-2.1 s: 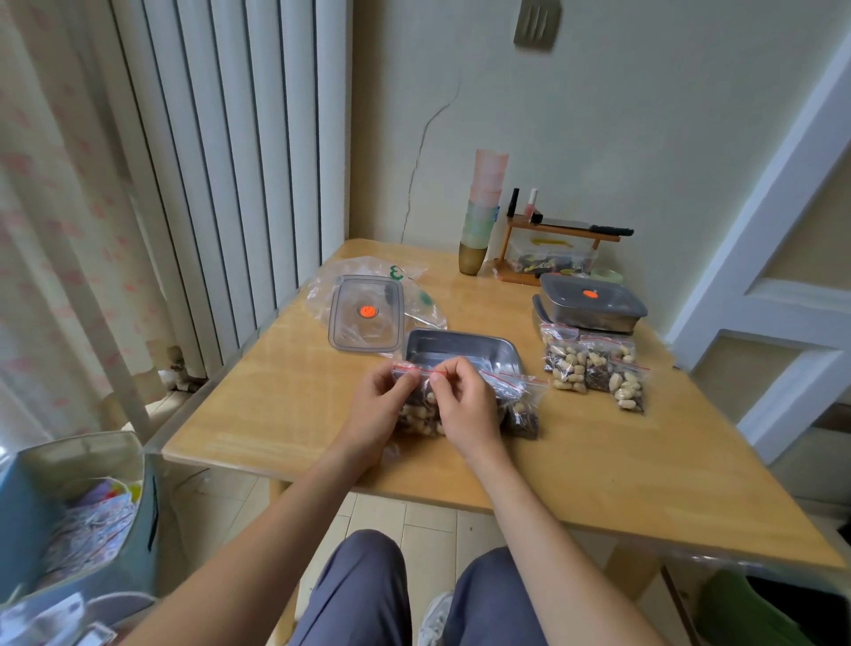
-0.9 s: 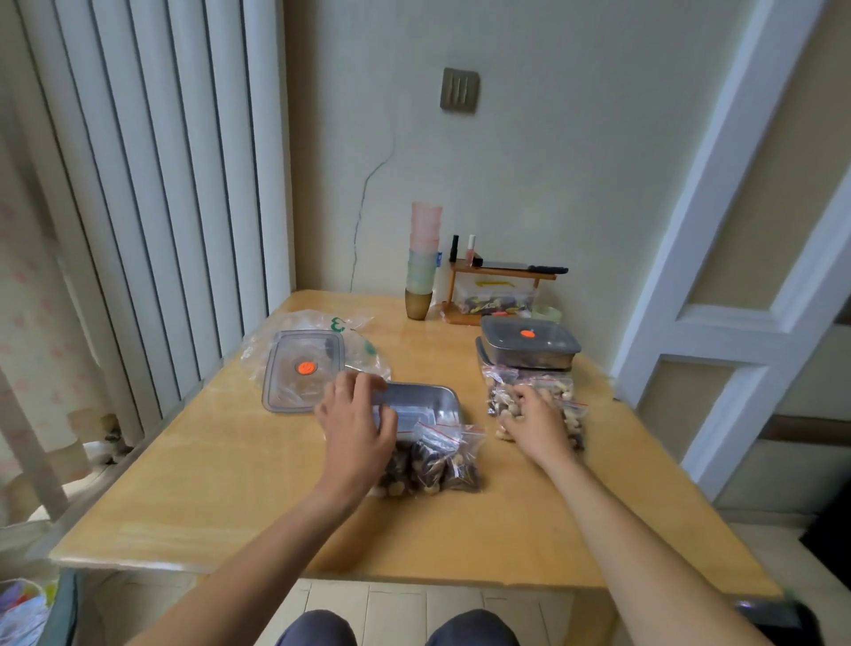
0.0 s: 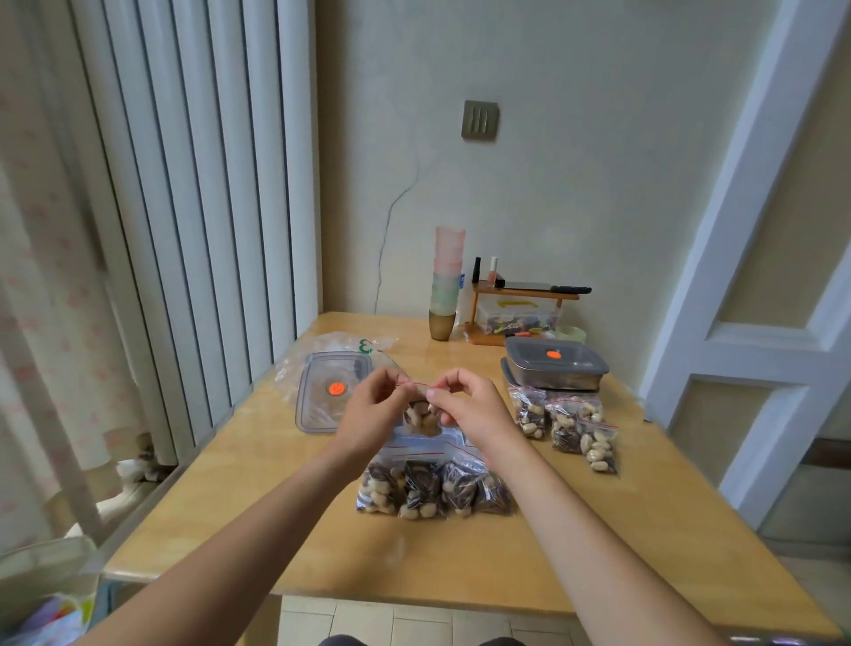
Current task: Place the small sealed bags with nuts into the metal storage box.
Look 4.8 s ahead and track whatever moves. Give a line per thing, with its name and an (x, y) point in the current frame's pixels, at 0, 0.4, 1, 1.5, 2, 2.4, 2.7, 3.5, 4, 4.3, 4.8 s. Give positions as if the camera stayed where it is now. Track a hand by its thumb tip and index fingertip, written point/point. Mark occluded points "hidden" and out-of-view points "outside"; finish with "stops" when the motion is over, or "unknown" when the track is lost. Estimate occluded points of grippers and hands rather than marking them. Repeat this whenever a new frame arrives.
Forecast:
small zip bag of nuts: (423, 414) (411, 414) (418, 427) (418, 432) (419, 432) (414, 434) (420, 438) (475, 507) stops
small zip bag of nuts: (600, 450) (600, 450) (600, 450) (600, 450) (600, 450) (600, 450) (600, 450) (600, 449) (519, 425) (458, 423) (437, 428)
left hand: (416, 384)/(413, 392) (419, 380)/(420, 390) (425, 394)/(422, 400) (418, 397)/(418, 407) (412, 400)/(411, 411) (412, 397)/(412, 408) (420, 403)/(419, 417) (451, 473)/(465, 461) (462, 436)/(473, 418) (444, 388)/(450, 399) (439, 395)/(439, 402)
right hand: (427, 390)/(434, 392) (429, 391)/(423, 390) (434, 397)/(433, 402) (429, 400)/(428, 407) (431, 402)/(432, 410) (420, 403)/(431, 415) (425, 409)/(431, 416) (599, 445)/(613, 438) (504, 428)/(511, 421) (451, 405)/(452, 397) (445, 394)/(447, 402)

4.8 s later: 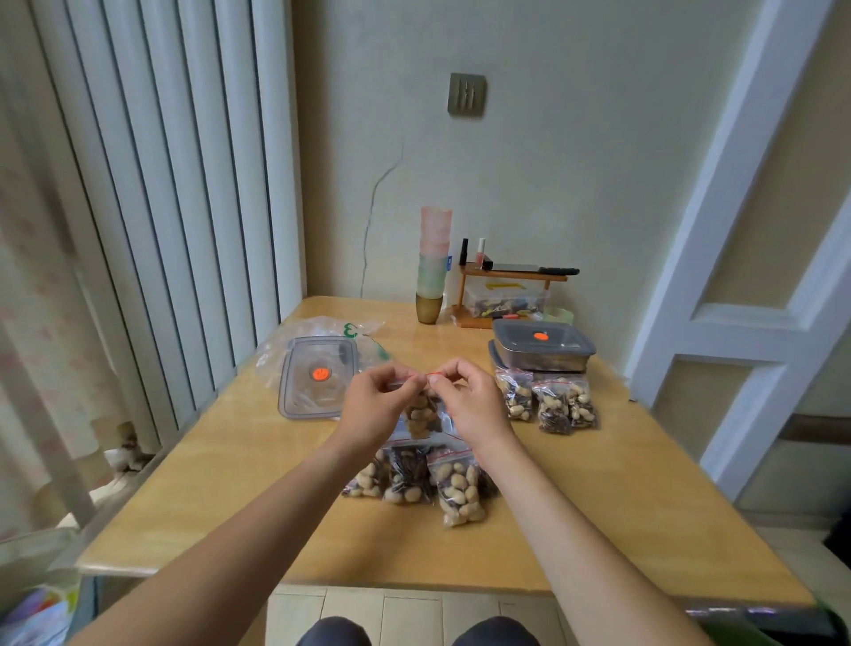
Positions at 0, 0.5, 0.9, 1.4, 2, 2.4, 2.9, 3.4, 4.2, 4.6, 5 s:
small zip bag of nuts: (423, 412) (435, 420) (489, 441) (500, 489) stops
small zip bag of nuts: (555, 412) (555, 412) (558, 409) (561, 407) (494, 406) (454, 404) (433, 406) (419, 421) (418, 424) (410, 425) (399, 420)
left hand: (424, 379)/(424, 386) (420, 386)/(415, 395) (475, 409)/(466, 421) (485, 443)/(474, 441) (490, 383)/(475, 378) (449, 371)/(448, 377) (422, 378)/(417, 386) (410, 396)/(404, 395) (402, 394)/(397, 402) (406, 387)/(405, 393) (404, 387)/(399, 392)
right hand: (431, 377)/(433, 385) (447, 382)/(446, 390) (500, 404)/(501, 420) (549, 412)/(556, 408) (480, 408)/(498, 395) (463, 371)/(457, 376) (438, 369)/(436, 375) (424, 391)/(422, 395) (426, 394)/(423, 398) (413, 393)/(417, 402) (410, 392)/(412, 398)

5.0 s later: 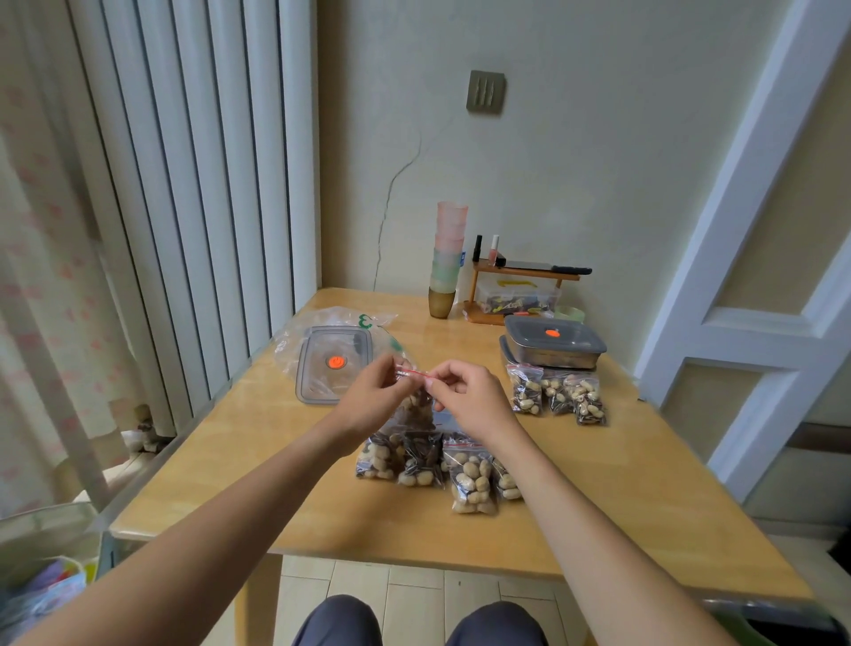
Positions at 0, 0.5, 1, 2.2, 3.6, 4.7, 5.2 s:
small zip bag of nuts: (415, 406) (412, 410) (419, 407) (427, 473) (403, 468) stops
small zip bag of nuts: (527, 392) (527, 392) (527, 392) (527, 392) (432, 385) (426, 408) (426, 400)
left hand: (421, 375)/(415, 380) (420, 385)/(421, 387) (425, 379)/(425, 383) (424, 436)/(414, 438) (420, 355)/(421, 357) (422, 370)/(419, 375) (415, 375)/(415, 379)
right hand: (425, 380)/(428, 386) (427, 385)/(428, 388) (438, 382)/(441, 389) (427, 431)/(429, 439) (415, 399)/(430, 364) (433, 371)/(435, 377) (430, 373)/(433, 378)

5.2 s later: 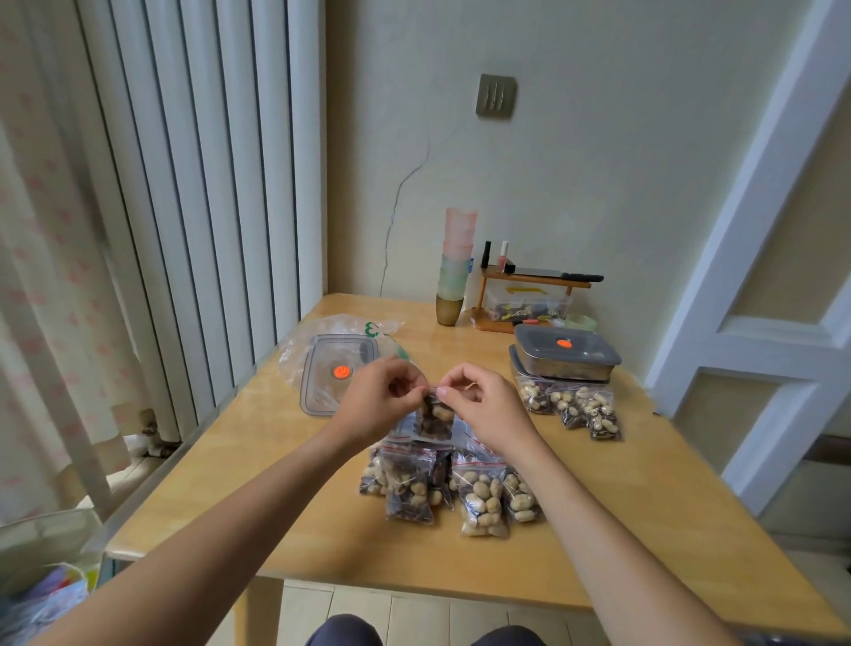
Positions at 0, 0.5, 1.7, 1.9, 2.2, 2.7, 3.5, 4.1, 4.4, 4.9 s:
small zip bag of nuts: (435, 414) (441, 421) (416, 417) (416, 416) (423, 418) (432, 416) (432, 425) (445, 423) (454, 439) (452, 501)
left hand: (423, 389)/(423, 394) (431, 390)/(430, 390) (437, 385)/(440, 393) (434, 384)/(437, 395) (431, 385)/(434, 394) (432, 383)/(433, 390) (425, 386)/(424, 394) (437, 382)/(436, 392) (442, 397)/(435, 406) (445, 455)/(435, 455)
right hand: (439, 388)/(442, 393) (440, 394)/(443, 399) (446, 385)/(444, 392) (443, 385)/(442, 391) (448, 383)/(446, 389) (445, 381)/(446, 390) (438, 390)/(441, 401) (446, 385)/(449, 396) (449, 399)/(458, 408) (494, 412)/(495, 423)

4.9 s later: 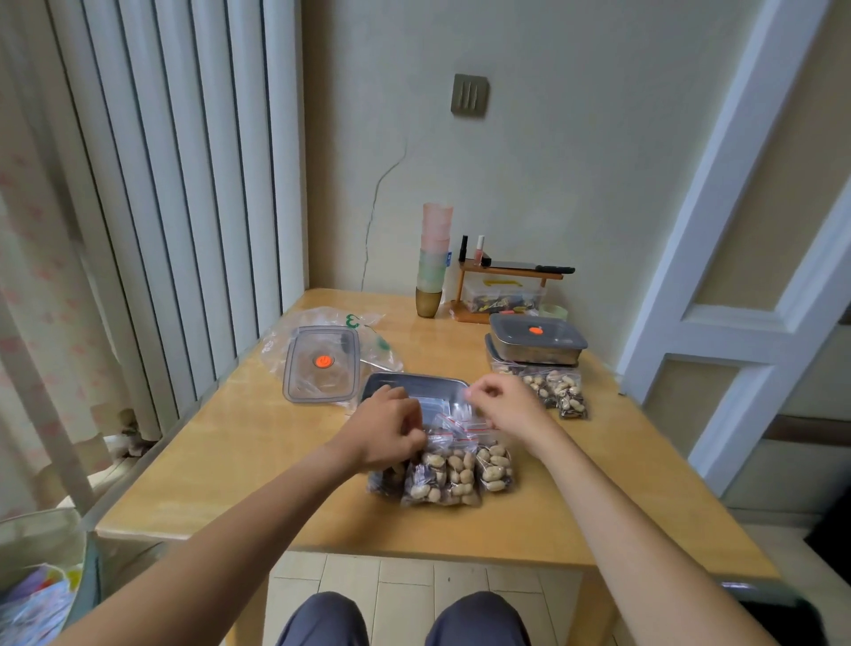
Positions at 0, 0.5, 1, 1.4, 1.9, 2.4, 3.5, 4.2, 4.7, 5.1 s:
small zip bag of nuts: (568, 398) (566, 395) (490, 371) (412, 397) (397, 396) (389, 402) (380, 405) (378, 408) stops
left hand: (420, 432)/(412, 433) (423, 408)/(409, 422) (437, 361)/(438, 364) (415, 361)/(411, 375) (396, 360)/(393, 373) (394, 364)/(393, 383) (378, 377)/(375, 387) stops
right hand: (467, 392)/(468, 402) (558, 396)/(578, 401) (482, 379)/(486, 372) (423, 365)/(422, 372) (407, 362)/(414, 370) (403, 373)/(415, 375) (393, 371)/(396, 383) (393, 378)/(395, 390) stops

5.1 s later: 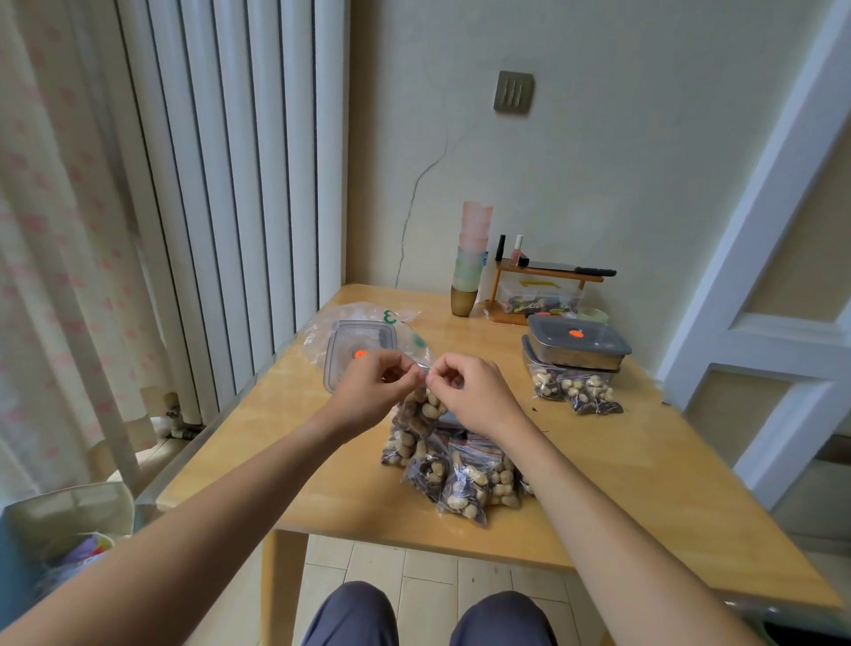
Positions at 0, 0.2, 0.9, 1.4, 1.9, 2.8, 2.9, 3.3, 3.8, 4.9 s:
small zip bag of nuts: (422, 405) (423, 404) (418, 409) (426, 407) (433, 413) hidden hidden hidden hidden (392, 444)
small zip bag of nuts: (578, 392) (578, 392) (578, 392) (578, 392) (578, 392) (578, 392) (578, 392) (577, 391) (548, 374) (384, 406)
left hand: (425, 370)/(419, 387) (424, 368)/(419, 381) (413, 378)/(415, 390) (424, 377)/(428, 383) (433, 384)/(435, 387) (394, 416)/(389, 418) (404, 418)/(391, 415) (405, 417)/(393, 414) (411, 402)/(398, 386) (384, 371)/(389, 387)
right hand: (430, 377)/(434, 387) (431, 371)/(431, 380) (437, 384)/(436, 397) (439, 380)/(437, 387) (442, 385)/(438, 391) (481, 386)/(472, 391) (529, 383)/(524, 381) (559, 400)/(588, 391) (536, 389)/(555, 382) (394, 379)/(394, 390)

